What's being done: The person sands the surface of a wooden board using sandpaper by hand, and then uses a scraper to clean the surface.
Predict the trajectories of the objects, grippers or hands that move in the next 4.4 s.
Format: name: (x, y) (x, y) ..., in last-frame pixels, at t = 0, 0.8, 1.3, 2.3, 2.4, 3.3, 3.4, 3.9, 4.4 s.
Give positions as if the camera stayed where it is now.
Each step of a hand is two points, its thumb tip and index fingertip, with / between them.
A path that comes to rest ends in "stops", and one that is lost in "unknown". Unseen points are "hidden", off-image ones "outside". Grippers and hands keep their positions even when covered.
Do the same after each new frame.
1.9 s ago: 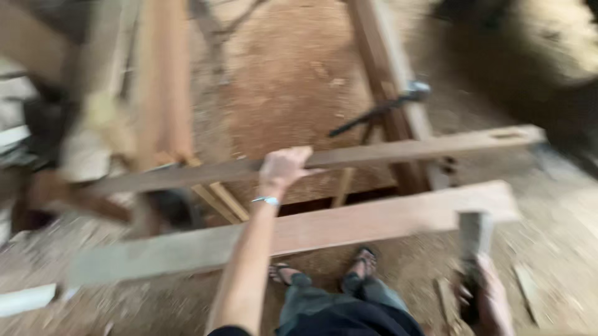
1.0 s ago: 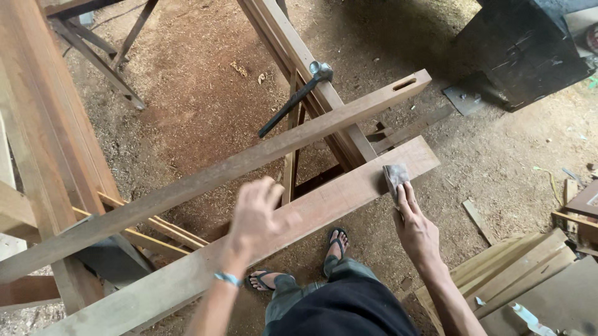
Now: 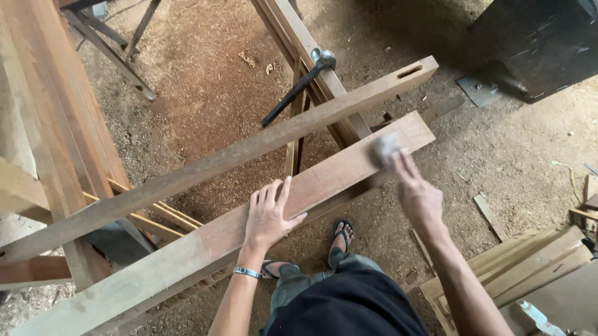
scraper with sandpaper wrapped around its blade: (390, 158) (394, 180) (341, 195) (354, 207) (361, 203) (379, 190) (377, 185) (312, 201) (305, 204)
left hand: (306, 218)/(288, 178) (320, 210)/(298, 178) (339, 190)/(342, 188) (345, 200)/(343, 195) (343, 194)/(333, 181) (323, 213)/(316, 179) (322, 211)/(316, 179) (301, 191)/(306, 191) (278, 197)/(277, 188)
right hand: (397, 187)/(389, 159) (398, 197)/(385, 166) (353, 231)/(355, 193) (353, 216)/(353, 225) (363, 214)/(362, 224) (378, 191)/(376, 209) (373, 190)/(370, 207) (319, 216)/(325, 203) (316, 238)/(305, 208)

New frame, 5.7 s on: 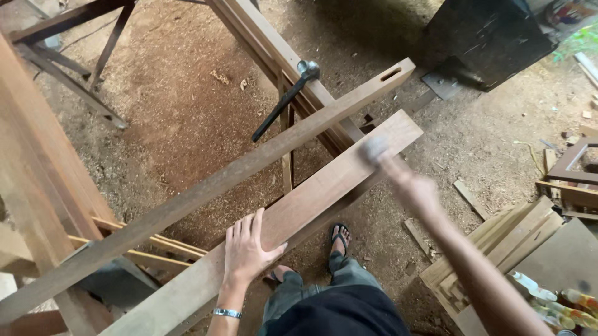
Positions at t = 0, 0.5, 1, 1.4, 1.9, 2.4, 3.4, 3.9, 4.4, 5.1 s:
scraper with sandpaper wrapped around its blade: (377, 155) (389, 136) (363, 168) (344, 185) (311, 220) (359, 176) (387, 126) (379, 151) (382, 167) (378, 170)
left hand: (284, 248)/(259, 209) (283, 247)/(256, 208) (282, 247)/(258, 208) (283, 247)/(258, 208) (284, 247)/(257, 204) (284, 246)/(258, 208) (286, 240)/(260, 205) (288, 240)/(263, 203) (292, 243)/(266, 204) (297, 246)/(270, 211)
right hand: (401, 178)/(382, 168) (377, 165)/(370, 147) (368, 186)/(363, 162) (363, 200)/(358, 176) (348, 222)/(339, 199) (391, 172)/(393, 148) (370, 148)/(377, 126) (395, 164)/(390, 143) (401, 168)/(390, 149) (411, 181)/(392, 169)

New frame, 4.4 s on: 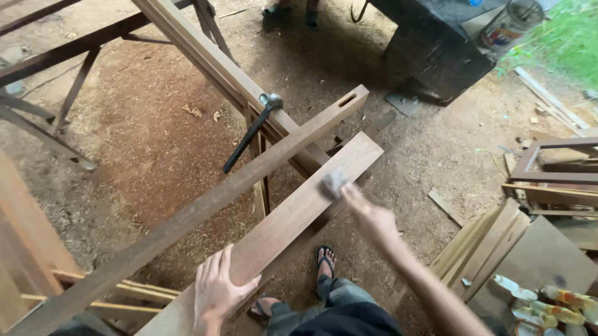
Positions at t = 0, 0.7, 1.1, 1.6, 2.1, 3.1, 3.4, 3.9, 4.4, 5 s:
scraper with sandpaper wrapped around its blade: (337, 188) (333, 191) (317, 214) (322, 191) (374, 138) (293, 200) (367, 132) (351, 142) (328, 203) (383, 124)
left hand: (257, 273)/(227, 235) (262, 276)/(231, 243) (261, 277)/(231, 244) (260, 277)/(231, 245) (259, 278)/(232, 247) (258, 274)/(228, 243) (258, 273)/(227, 242) (257, 272)/(226, 240) (260, 269)/(231, 236) (259, 267)/(230, 237)
right hand: (355, 186)/(343, 169) (367, 198)/(347, 189) (357, 212)/(333, 194) (351, 204)/(330, 190) (373, 167)/(365, 171) (330, 213)/(311, 190) (367, 157)/(365, 154) (364, 164)/(351, 141) (355, 199)/(337, 187) (382, 142)/(379, 134)

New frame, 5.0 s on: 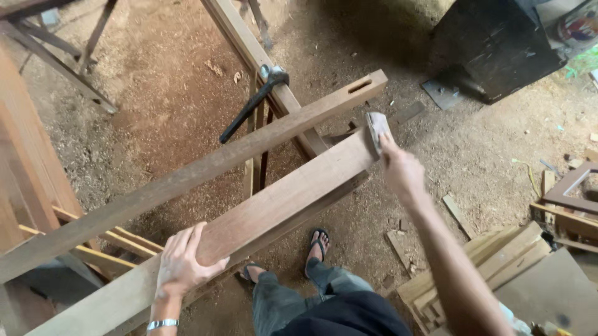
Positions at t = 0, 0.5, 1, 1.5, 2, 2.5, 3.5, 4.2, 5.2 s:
scraper with sandpaper wrapped around its blade: (380, 137) (320, 169) (232, 232) (213, 246) (226, 244) (225, 249) (179, 270) (279, 212) (245, 226)
left hand: (223, 263)/(200, 228) (214, 265)/(189, 228) (230, 259)/(223, 245) (237, 262)/(213, 243) (237, 275)/(218, 246) (235, 279)/(221, 247) (228, 260)/(238, 271) (286, 241)/(255, 219) (236, 244)/(203, 225)
right hand: (375, 157)/(375, 147) (325, 196)/(317, 173) (256, 261)/(233, 230) (227, 272)/(214, 250) (316, 185)/(282, 184) (283, 175)/(283, 169) (299, 170)/(300, 167) (299, 164)/(300, 161) (305, 170)/(302, 165)

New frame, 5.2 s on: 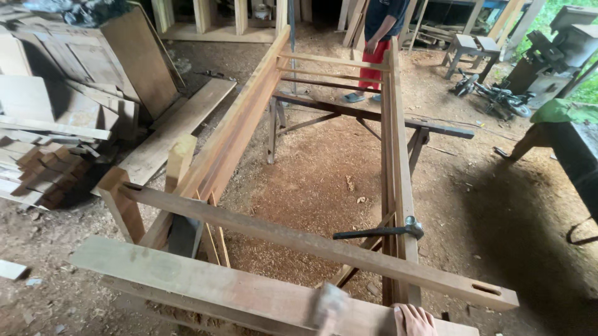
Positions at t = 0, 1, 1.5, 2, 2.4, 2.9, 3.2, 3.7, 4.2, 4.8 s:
scraper with sandpaper wrapped around its blade: (328, 309) (276, 292) (246, 295) (227, 291) (258, 297) (233, 302) (273, 308) (242, 312) (209, 297) (278, 291)
left hand: (311, 316)/(301, 279) (306, 330)/(298, 292) outside/(272, 297) (254, 317)/outside outside/(262, 306) (241, 319)/outside outside/(279, 313) outside (238, 319)/(221, 321) (266, 319)/(265, 281)
right hand: (398, 310)/(397, 304) (409, 304)/(406, 300) (403, 294)/(401, 292) (398, 297)/(397, 294) (396, 294)/(393, 290) (396, 297)/(393, 293) (394, 298)/(392, 293) (397, 300)/(396, 294) (397, 299)/(396, 295) (395, 296)/(391, 292)

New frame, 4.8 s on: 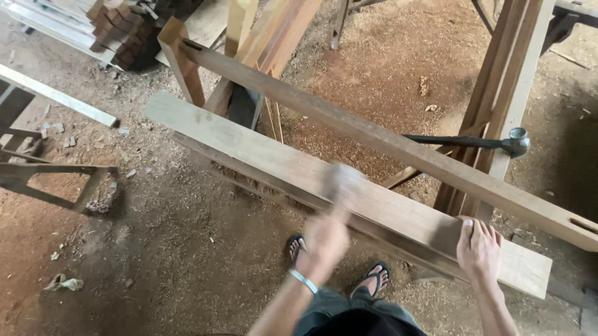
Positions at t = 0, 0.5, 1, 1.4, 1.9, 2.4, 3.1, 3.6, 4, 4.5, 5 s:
scraper with sandpaper wrapped around its blade: (342, 188) (371, 198) (391, 214) (273, 179) (272, 175) (380, 206) (237, 151) (215, 137) (277, 166) (257, 135) (234, 134)
left hand: (326, 211)/(329, 176) (354, 229)/(358, 196) (372, 238)/(378, 197) (277, 208)/(272, 175) (274, 213)/(273, 178) (360, 220)/(368, 202) (241, 185)/(244, 157) (221, 172)/(223, 146) (273, 187)/(279, 158) (260, 168)/(257, 143) (257, 168)/(249, 145)
right hand: (465, 215)/(458, 211) (473, 214)/(463, 207) (483, 220)/(470, 215) (419, 229)/(441, 212) (408, 260)/(420, 233) (463, 243)/(488, 230) (435, 222)/(449, 203) (443, 223)/(456, 204) (444, 219)/(456, 199) (443, 215)/(458, 198) (443, 215)/(461, 197)

